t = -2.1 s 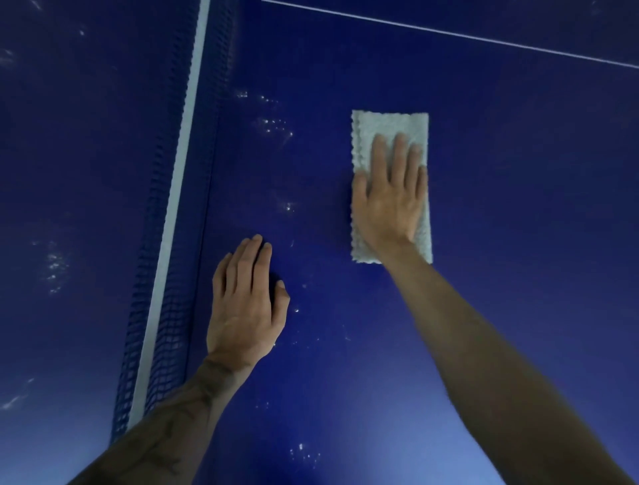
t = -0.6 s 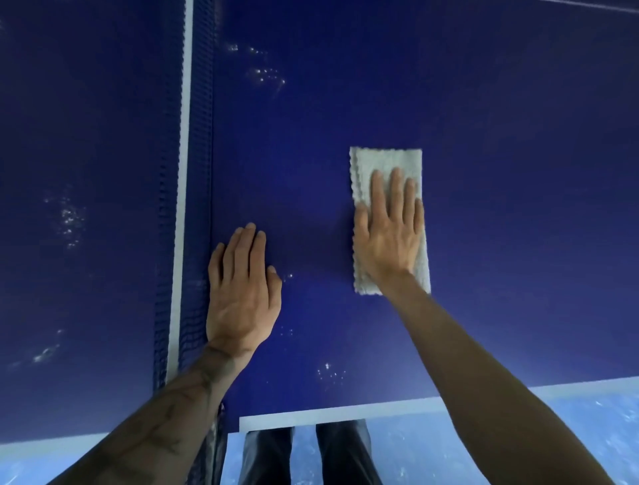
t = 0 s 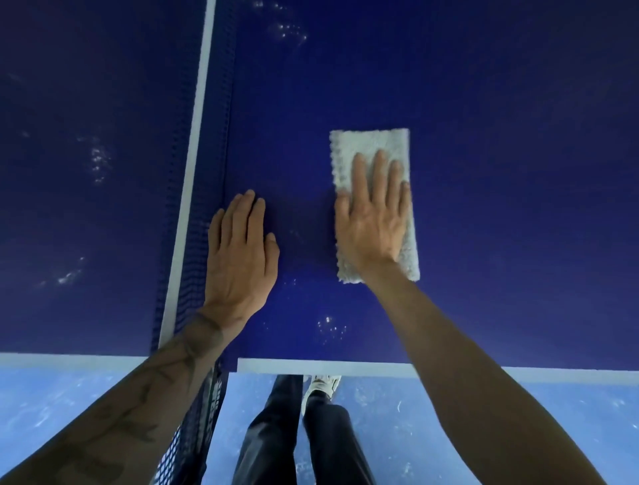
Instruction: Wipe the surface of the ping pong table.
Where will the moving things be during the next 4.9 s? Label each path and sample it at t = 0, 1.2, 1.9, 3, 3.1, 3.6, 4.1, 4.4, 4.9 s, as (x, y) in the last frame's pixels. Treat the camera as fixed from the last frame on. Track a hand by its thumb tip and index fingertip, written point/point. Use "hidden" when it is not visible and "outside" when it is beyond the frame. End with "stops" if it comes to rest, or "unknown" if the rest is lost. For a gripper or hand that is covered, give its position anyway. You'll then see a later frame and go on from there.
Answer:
folded white cleaning cloth: (373, 205) (336, 329) (385, 267) (369, 47) (349, 21) outside outside outside outside
left hand: (262, 233)/(251, 202) (253, 262)/(244, 229) (256, 262)/(245, 227) (272, 150)/(258, 126) stops
right hand: (347, 191)/(367, 155) (311, 321)/(324, 280) (362, 248)/(387, 216) (342, 34)/outside (322, 7)/outside outside outside outside outside

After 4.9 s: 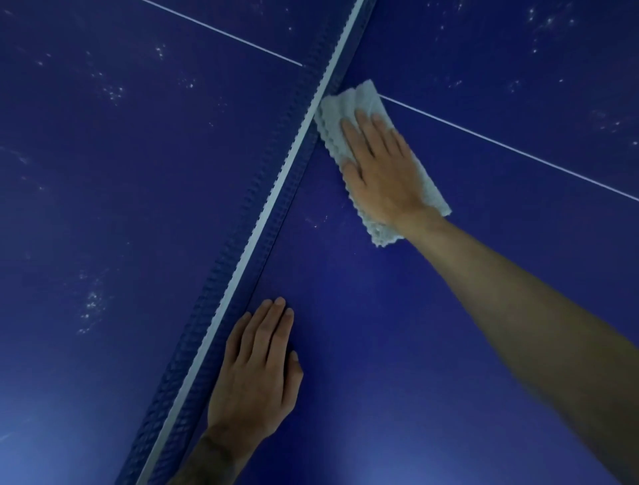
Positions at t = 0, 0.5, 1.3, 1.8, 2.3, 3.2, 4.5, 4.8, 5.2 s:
folded white cleaning cloth: (377, 161) (368, 199) (299, 351) (281, 396) (254, 463) outside outside outside outside
left hand: (289, 349)/(282, 310) (288, 348)/(283, 308) (222, 441)/(218, 395) (218, 445)/(215, 401) outside/(179, 453) outside outside outside outside
right hand: (346, 156)/(349, 115) (336, 189)/(343, 147) (262, 358)/(251, 313) (241, 400)/(234, 352) (215, 467)/(208, 414) outside outside outside outside

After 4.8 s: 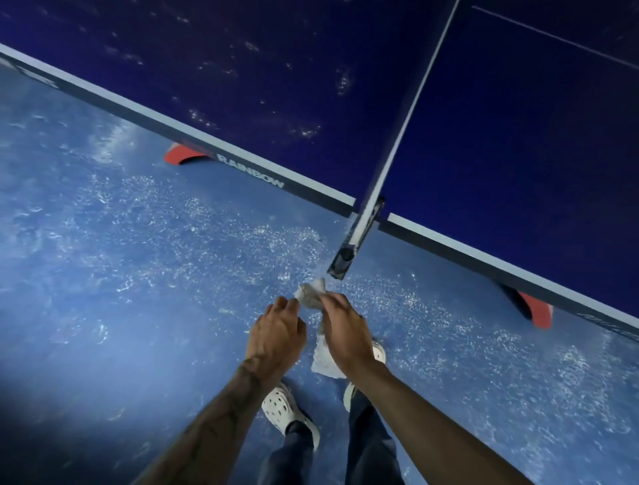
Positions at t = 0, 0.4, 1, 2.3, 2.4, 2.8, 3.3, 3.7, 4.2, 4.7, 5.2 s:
folded white cleaning cloth: (326, 332) (280, 265) (329, 114) (417, 14) (420, 15) (419, 24) (424, 20) (429, 13) (417, 8) (418, 13) (418, 20)
left hand: (297, 315)/(295, 304) (243, 250)/(245, 234) (291, 100)/(293, 92) (351, 25)/(357, 17) (354, 23)/(360, 15) (361, 26)/(361, 15) stops
right hand: (327, 309)/(318, 289) (285, 248)/(281, 224) (339, 92)/(341, 79) (427, 8)/outside (416, 7)/outside outside/(427, 11) outside outside outside outside (409, 4)/outside

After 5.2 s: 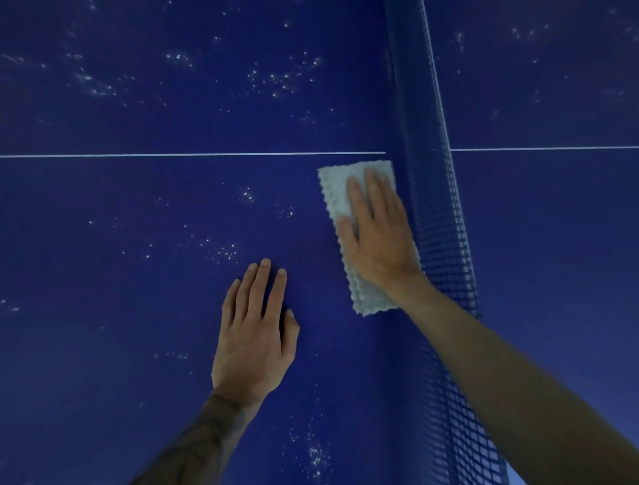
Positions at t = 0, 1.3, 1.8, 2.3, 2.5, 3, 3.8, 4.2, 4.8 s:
folded white cleaning cloth: (372, 236) (338, 271) (368, 304) (384, 321) (360, 296) (337, 327) (388, 361) (397, 407) (389, 401)
left hand: (283, 309)/(273, 273) (280, 307)/(260, 269) (276, 309)/(263, 274) (250, 381)/(232, 341) (249, 380)/(232, 341) (244, 383)/(231, 341) (245, 383)/(232, 341) (242, 384)/(232, 341) (238, 386)/(232, 345)
right hand: (344, 216)/(357, 177) (308, 252)/(315, 211) (338, 280)/(347, 240) (354, 296)/(368, 254) (331, 272)/(353, 234) (303, 302)/(326, 260) (362, 331)/(389, 292) (366, 372)/(385, 329) (360, 372)/(389, 330)

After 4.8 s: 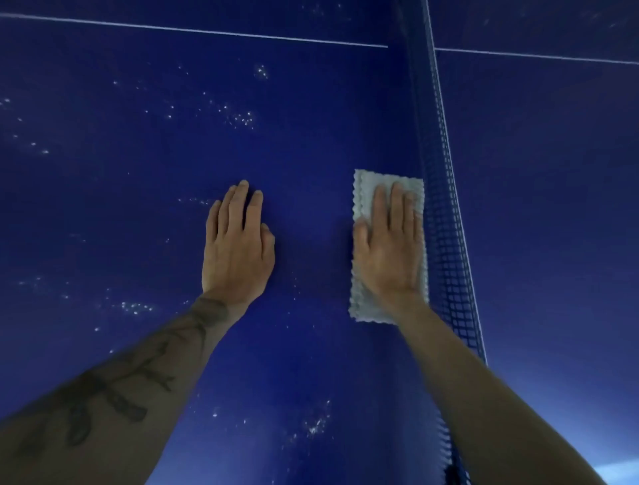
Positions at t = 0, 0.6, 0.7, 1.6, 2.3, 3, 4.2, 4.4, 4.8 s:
folded white cleaning cloth: (388, 247) (351, 279) (335, 312) (331, 342) (409, 378) (352, 406) (384, 465) (352, 441) (319, 455)
left hand: (257, 224)/(250, 193) (248, 325)/(233, 288) (248, 326)/(233, 287) (247, 325)/(235, 287) (234, 363)/(233, 324) (235, 414)/(224, 370) (236, 417)/(227, 373) (235, 417)/(225, 374) (132, 427)/(128, 382)
right hand: (365, 218)/(389, 189) (318, 255)/(337, 216) (300, 297)/(309, 252) (297, 322)/(311, 276) (379, 349)/(394, 305) (320, 381)/(339, 334) (351, 443)/(371, 393) (323, 411)/(353, 367) (292, 421)/(326, 378)

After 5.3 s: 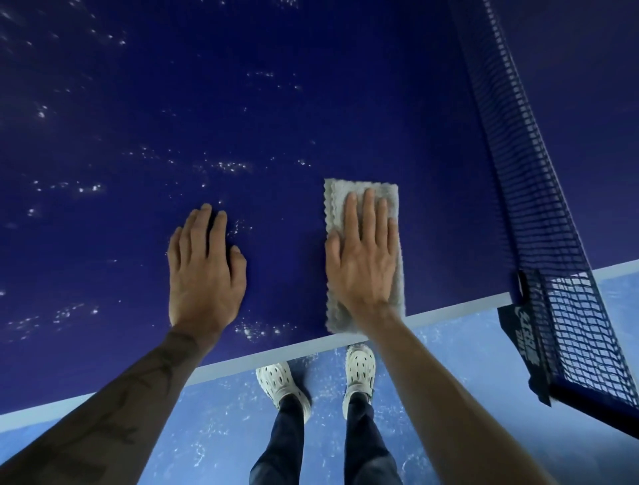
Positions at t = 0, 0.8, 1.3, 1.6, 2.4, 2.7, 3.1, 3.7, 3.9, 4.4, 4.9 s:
folded white cleaning cloth: (364, 257) (350, 246) (347, 200) (300, 181) (333, 105) (311, 137) (287, 115) (305, 67) (301, 18) outside outside
left hand: (228, 245)/(213, 215) (226, 245)/(213, 214) (217, 206)/(201, 181) (214, 157)/(195, 133) (214, 159)/(193, 133) (215, 141)/(198, 124) (214, 108)/(193, 84) stops
right hand: (338, 230)/(361, 196) (321, 224)/(333, 186) (316, 180)/(326, 143) (266, 166)/(271, 126) (303, 80)/(321, 47) (278, 125)/(278, 86) (252, 102)/(252, 64) (272, 51)/(274, 16) outside outside outside

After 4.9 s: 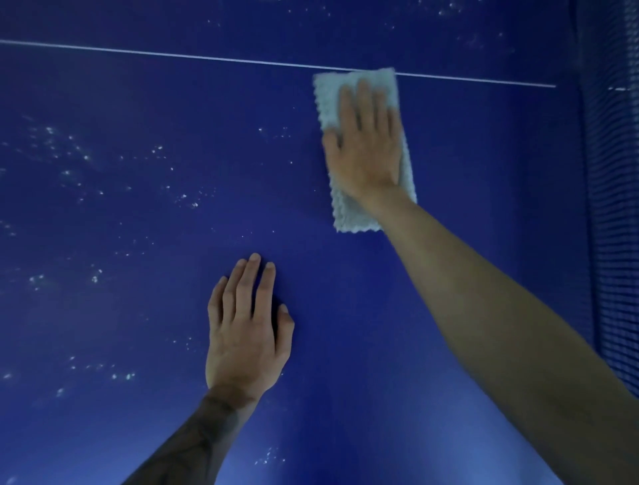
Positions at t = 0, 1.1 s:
folded white cleaning cloth: (365, 150) (327, 219)
right hand: (330, 127)/(351, 84) (287, 209)/(289, 161)

